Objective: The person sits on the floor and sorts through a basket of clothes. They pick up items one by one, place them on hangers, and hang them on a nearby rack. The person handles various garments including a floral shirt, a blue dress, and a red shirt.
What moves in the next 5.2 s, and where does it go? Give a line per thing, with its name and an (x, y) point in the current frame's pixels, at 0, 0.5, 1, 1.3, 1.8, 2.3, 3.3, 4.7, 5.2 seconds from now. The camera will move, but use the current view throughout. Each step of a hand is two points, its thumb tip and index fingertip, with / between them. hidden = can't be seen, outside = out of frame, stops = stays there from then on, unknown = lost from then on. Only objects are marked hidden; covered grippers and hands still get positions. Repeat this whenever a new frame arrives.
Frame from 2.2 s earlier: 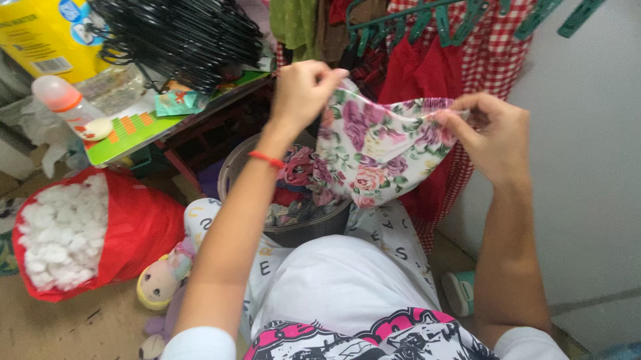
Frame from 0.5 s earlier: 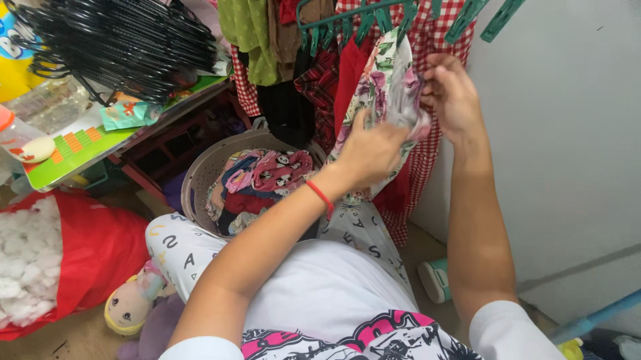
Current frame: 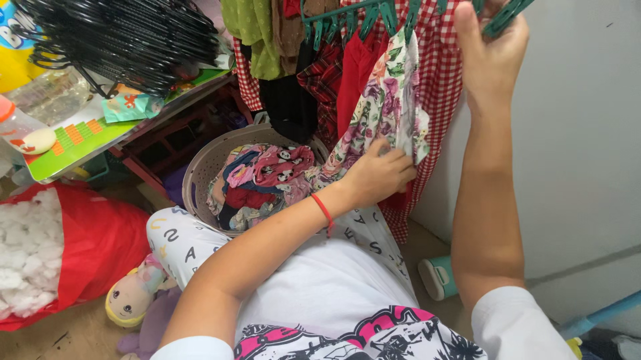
white floral garment: (386, 115) (391, 134) (393, 132) (390, 122) (461, 119) (399, 143) stops
blue strappy dress: (240, 170) (240, 170) (240, 170) (240, 170) (240, 170) (240, 170) (240, 170) (240, 170) (268, 172)
pink and gray multicolored garment: (238, 176) (238, 176) (238, 176) (238, 176) (238, 176) (238, 176) (230, 157) (241, 140) (244, 129)
green clip hanger: (401, 8) (401, 6) (388, 16) hidden hidden hidden hidden hidden hidden
pink cartoon-print garment: (283, 165) (283, 165) (283, 165) (283, 165) (283, 165) (283, 165) (265, 144) (257, 144) (257, 144)
left hand: (405, 189)/(408, 174) (431, 57)/(428, 55) (446, 31)/(444, 30) (358, 109)/(341, 89) (341, 143)/(347, 136) (235, 196)/(238, 189) (257, 192)/(256, 184) (199, 158)/(199, 154) (262, 215)/(268, 212)
right hand: (460, 9)/(472, 6) (476, 5)/(466, 14) (466, 14)/(458, 19) (404, 114)/(450, 86) (442, 148)/(446, 151) (328, 214)/(333, 210) (294, 193)/(297, 185) (282, 131)/(277, 118) (283, 128)/(282, 117)

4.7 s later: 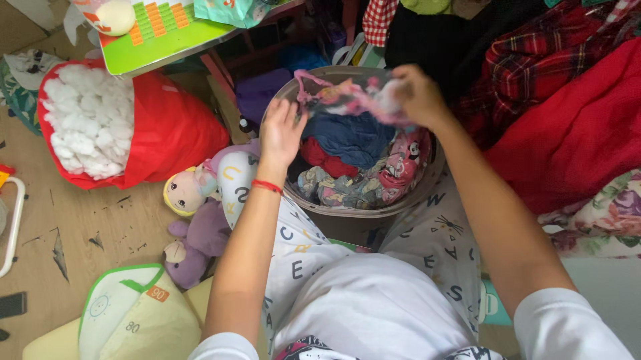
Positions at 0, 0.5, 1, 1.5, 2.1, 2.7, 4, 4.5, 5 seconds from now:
blue strappy dress: (349, 138) (360, 139) (348, 114) (286, 109) (285, 125) (299, 128) (347, 137) (334, 102) (408, 110)
pink and gray multicolored garment: (351, 98) (361, 85) (409, 27) (408, 48) (357, 129) (344, 174) (364, 187) stops
left hand: (290, 101)/(287, 90) (334, 181)/(340, 178) (362, 164)/(380, 142) (263, 108)/(252, 107) (278, 136)/(278, 118) (284, 128)/(284, 116) (315, 177)/(319, 153) (302, 49)/(296, 41) (330, 127)/(335, 114)
right hand: (395, 91)/(396, 71) (400, 89)/(405, 73) (445, 11)/outside (428, 25)/outside (388, 103)/(380, 83) (350, 174)/(352, 154) (378, 150)/(390, 134) (366, 139)/(372, 127) (484, 47)/(431, 46)

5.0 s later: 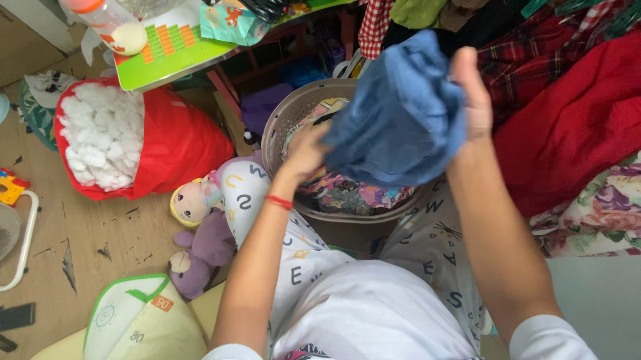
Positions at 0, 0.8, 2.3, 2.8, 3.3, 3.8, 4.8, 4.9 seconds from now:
blue strappy dress: (401, 115) (346, 145) (369, 22) (349, 148) (389, 163) (534, 205) outside outside
left hand: (330, 135)/(335, 122) (307, 159)/(298, 152) outside (336, 48)/(341, 36) (447, 31)/(441, 8) outside outside outside
right hand: (468, 55)/(419, 55) (350, 175)/(340, 163) outside (367, 60)/(381, 23) (413, 96)/(483, 15) (535, 188)/(544, 171) outside outside

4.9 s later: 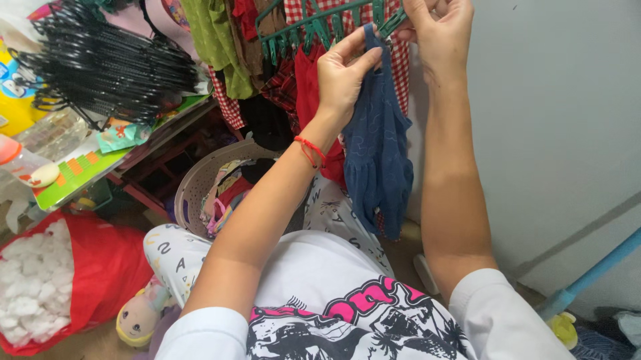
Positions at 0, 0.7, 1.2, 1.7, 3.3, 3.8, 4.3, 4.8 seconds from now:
white floral garment: (340, 90) (340, 90) (340, 90) (348, 104) (312, 23) (356, 30) (373, 40) (371, 39)
blue strappy dress: (379, 145) (381, 133) (385, 126) (381, 135) (347, 69) (391, 53) (408, 62) (405, 67)
green clip hanger: (335, 15) (326, 7) outside (332, 10) outside outside outside outside
red garment: (311, 90) (311, 90) (311, 90) (321, 112) (242, 49) (276, 45) (289, 46) (287, 44)
red plaid garment: (282, 90) (282, 90) (285, 93) (287, 96) outside outside outside outside
left hand: (380, 49)/(374, 24) (397, 25)/outside (281, 42)/(279, 34) (286, 38)/(276, 12) outside outside outside outside
right hand: outside outside (292, 43)/(292, 34) (303, 9)/outside outside outside outside outside

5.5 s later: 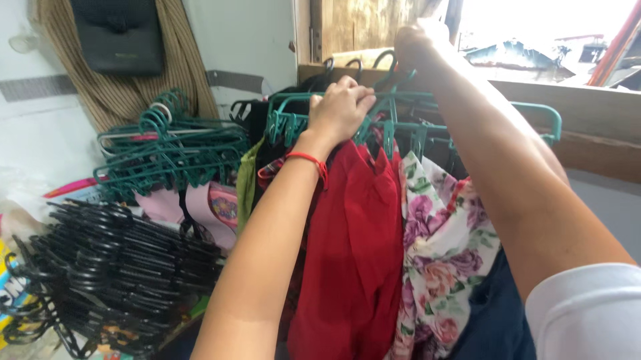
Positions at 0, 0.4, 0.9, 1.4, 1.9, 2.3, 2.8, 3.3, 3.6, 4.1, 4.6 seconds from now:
white floral garment: (441, 255) (439, 260) (443, 276) (416, 295) (422, 254) stops
blue strappy dress: (496, 320) (496, 319) (495, 338) (472, 346) (485, 329) stops
green clip hanger: (406, 118) (398, 119) (406, 124) (330, 128) hidden hidden hidden hidden hidden hidden hidden
red garment: (351, 255) (340, 259) (357, 267) (348, 257) (311, 319) stops
red plaid garment: (272, 175) (268, 176) (283, 177) (269, 243) (335, 206) stops
left hand: (374, 102)/(371, 98) (374, 103)/(366, 87) (376, 115)/(370, 91) (274, 174)/(267, 153) outside outside outside (200, 305)/(187, 276) (203, 254)/(191, 230) (207, 258)/(194, 236) (207, 260)/(195, 238)
right hand: (403, 75)/(414, 66) (410, 62)/(423, 59) (377, 67)/(386, 63) (275, 143)/(281, 140) outside outside (252, 325)/(250, 327) (187, 245)/(186, 237) (219, 155)/(219, 145) (240, 138)/(244, 134) (231, 152)/(237, 148)

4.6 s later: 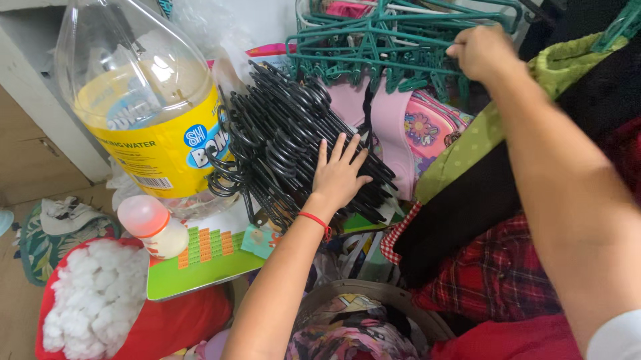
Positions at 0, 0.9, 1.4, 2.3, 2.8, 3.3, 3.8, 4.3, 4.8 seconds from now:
green clip hanger: (386, 48) (382, 23) (395, 122) outside hidden hidden hidden hidden hidden
left hand: (370, 179)/(365, 148) (366, 182)/(363, 147) (277, 159)/(312, 135) (513, 292)/(534, 306) outside unknown
right hand: (448, 51)/(456, 47) (467, 6)/(465, 15) outside outside unknown

